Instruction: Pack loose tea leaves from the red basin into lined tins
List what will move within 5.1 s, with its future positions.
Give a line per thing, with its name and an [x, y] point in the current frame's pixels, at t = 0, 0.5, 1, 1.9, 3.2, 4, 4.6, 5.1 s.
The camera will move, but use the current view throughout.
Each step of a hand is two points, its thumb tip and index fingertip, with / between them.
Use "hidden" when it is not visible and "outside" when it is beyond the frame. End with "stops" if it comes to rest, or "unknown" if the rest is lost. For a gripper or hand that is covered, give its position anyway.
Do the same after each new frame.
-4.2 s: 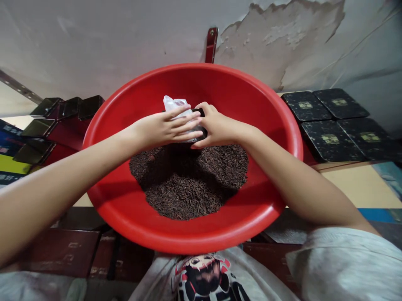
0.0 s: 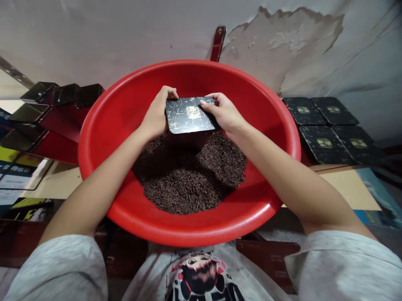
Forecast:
black speckled tin lid: [192, 115] [189, 114] [188, 115] [186, 119] [189, 113] [181, 102] [183, 111] [184, 112]
left hand: [178, 106]/[179, 97] [177, 103]/[175, 93] [174, 107]/[176, 100] [187, 143]/[187, 106] [192, 144]/[181, 105] [198, 135]/[169, 113] [192, 136]/[166, 115] [197, 139]/[168, 111]
right hand: [198, 102]/[204, 99] [196, 107]/[203, 101] [190, 111]/[198, 100] [180, 135]/[178, 100] [177, 142]/[166, 106] [173, 136]/[172, 109] [175, 130]/[172, 121] [192, 127]/[185, 104]

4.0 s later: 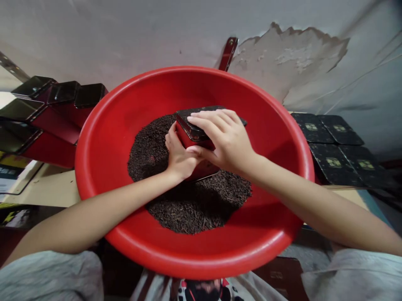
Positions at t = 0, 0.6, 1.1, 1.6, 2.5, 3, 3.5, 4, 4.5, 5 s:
red and pink tea tin: [201, 150] [198, 155] [200, 152] [214, 152] outside [386, 97] [370, 107] stops
black speckled tin lid: [207, 120] [202, 127] [199, 126] [213, 113] outside outside outside stops
red and pink tea tin: [36, 145] [36, 145] [36, 145] hidden hidden hidden hidden [35, 158] outside hidden
left hand: [210, 149]/[179, 123] [202, 148]/[174, 123] [207, 151]/[177, 119] [219, 148]/[196, 100] [215, 252]/[252, 236] [215, 252]/[246, 237] [244, 282]/[272, 258] [55, 138]/[21, 129] [42, 156]/[45, 153] [136, 203]/[144, 207]
right hand: [187, 151]/[186, 120] [186, 143]/[183, 131] [204, 140]/[196, 114] [220, 148]/[221, 106] outside [358, 88]/outside [333, 101]/[373, 75] [189, 197]/[190, 183] [190, 172]/[192, 166] [197, 172]/[192, 113]

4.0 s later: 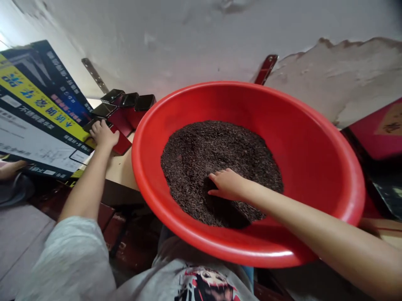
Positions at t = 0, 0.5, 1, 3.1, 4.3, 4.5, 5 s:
red and pink tea tin: [113, 139] [103, 128] [169, 115] [216, 155] [233, 165] stops
clear plastic liner bag: hidden hidden hidden hidden [239, 149] [227, 139] [240, 142]
left hand: [122, 129]/[106, 121] [115, 139]/[116, 137] [180, 165]/[182, 173] [139, 162]/[148, 160] [230, 152]/[237, 151] [223, 140]/[223, 136] [241, 158]/[226, 132]
right hand: [210, 192]/[213, 182] [214, 170]/[217, 166] [223, 159]/[225, 116] [218, 175]/[224, 131] [244, 137]/[235, 126] [243, 137]/[236, 134] [261, 134]/[278, 137]

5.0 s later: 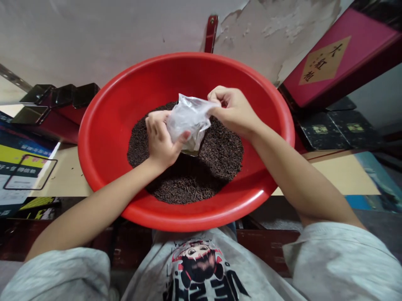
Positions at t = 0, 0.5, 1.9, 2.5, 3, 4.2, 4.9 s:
red and pink tea tin: [188, 144] [188, 144] [188, 144] [188, 144] [188, 144] [188, 144] [178, 120]
clear plastic liner bag: [190, 120] [200, 121] [193, 126] [181, 124] [185, 124] [188, 117] [177, 115]
left hand: [195, 136]/[175, 113] [198, 146]/[194, 121] [174, 133]/[153, 140] [164, 115]/[164, 124] [164, 114]/[170, 114] [177, 143]/[167, 127] [176, 145]/[162, 145]
right hand: [207, 107]/[220, 107] [199, 111]/[204, 114] [207, 97]/[209, 111] [198, 106]/[202, 108] [201, 104]/[203, 108] [199, 103]/[204, 100] [190, 138]/[203, 131]

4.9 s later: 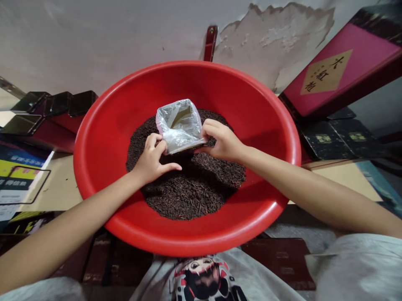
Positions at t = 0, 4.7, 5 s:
red and pink tea tin: [182, 134] [197, 159] [194, 158]
clear plastic liner bag: [180, 126] [203, 157] [204, 155]
left hand: [179, 157]/[164, 158] [186, 160]/[192, 147] [189, 157]/[188, 157]

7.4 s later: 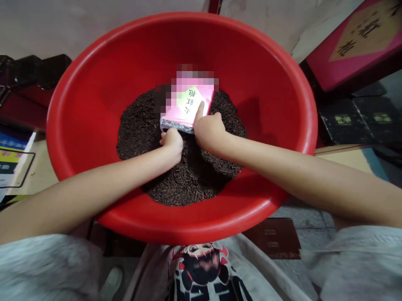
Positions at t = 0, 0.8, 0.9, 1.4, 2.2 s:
left hand: [178, 131]/[178, 125] [186, 146]/[189, 142] [189, 155]/[189, 154] [189, 157]/[190, 155] [165, 184]/[164, 171]

